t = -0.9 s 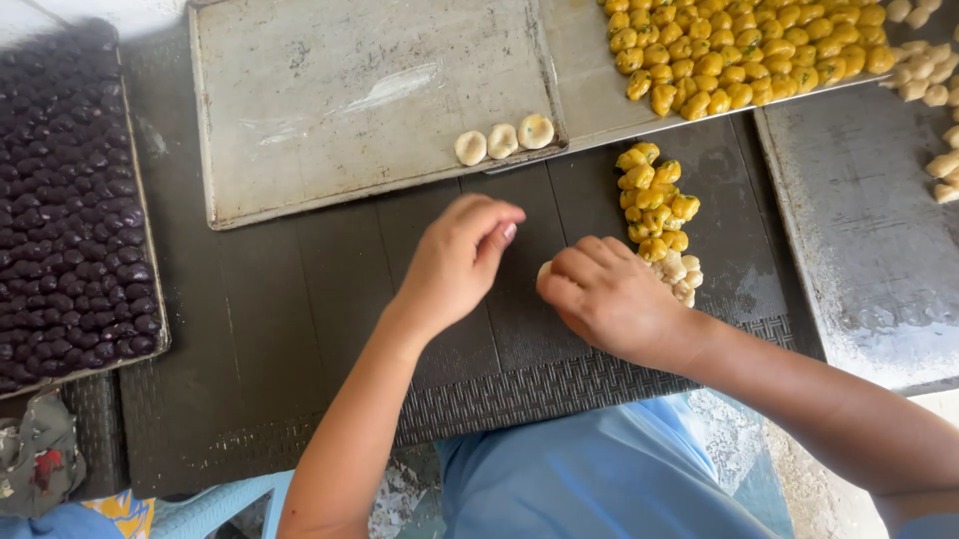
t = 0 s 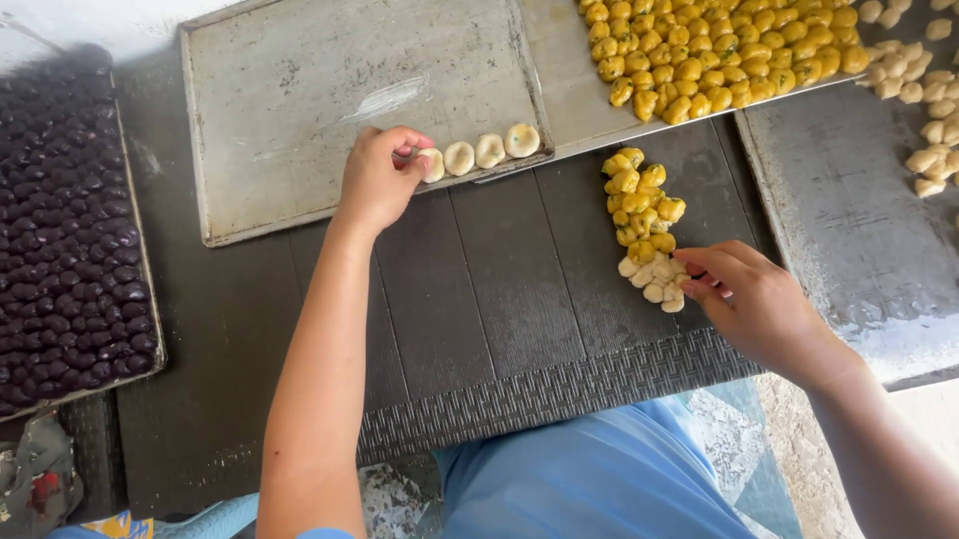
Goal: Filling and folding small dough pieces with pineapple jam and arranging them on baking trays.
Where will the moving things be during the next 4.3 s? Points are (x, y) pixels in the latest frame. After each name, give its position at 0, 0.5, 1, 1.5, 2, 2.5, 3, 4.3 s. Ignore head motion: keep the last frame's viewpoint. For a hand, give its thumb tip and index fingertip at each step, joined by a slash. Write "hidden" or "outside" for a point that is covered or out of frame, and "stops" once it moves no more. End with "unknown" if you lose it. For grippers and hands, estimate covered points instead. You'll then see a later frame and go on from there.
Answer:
pale dough piece: (682, 279) (697, 275) (563, 310) (529, 311) (539, 318) (537, 319) (534, 334) (549, 314)
small pale dough scrap: hidden hidden (475, 297) (465, 263) stops
yellow pineapple jam ball: hidden hidden hidden hidden hidden (669, 239) (535, 328) hidden
left hand: (425, 159)/(432, 149) (536, 278)/(539, 250) (471, 308)/(471, 289) (487, 313)/(492, 275) (545, 367)/(530, 317) (542, 358)/(537, 326) (526, 324)/(525, 321) (559, 348)/(550, 315)
right hand: (688, 285)/(678, 254) (677, 292)/(675, 263) (562, 326)/(554, 294) (531, 320)/(528, 304) (593, 301)/(581, 258) (661, 253)/(658, 227) (552, 334)/(539, 316) (560, 321)/(549, 302)

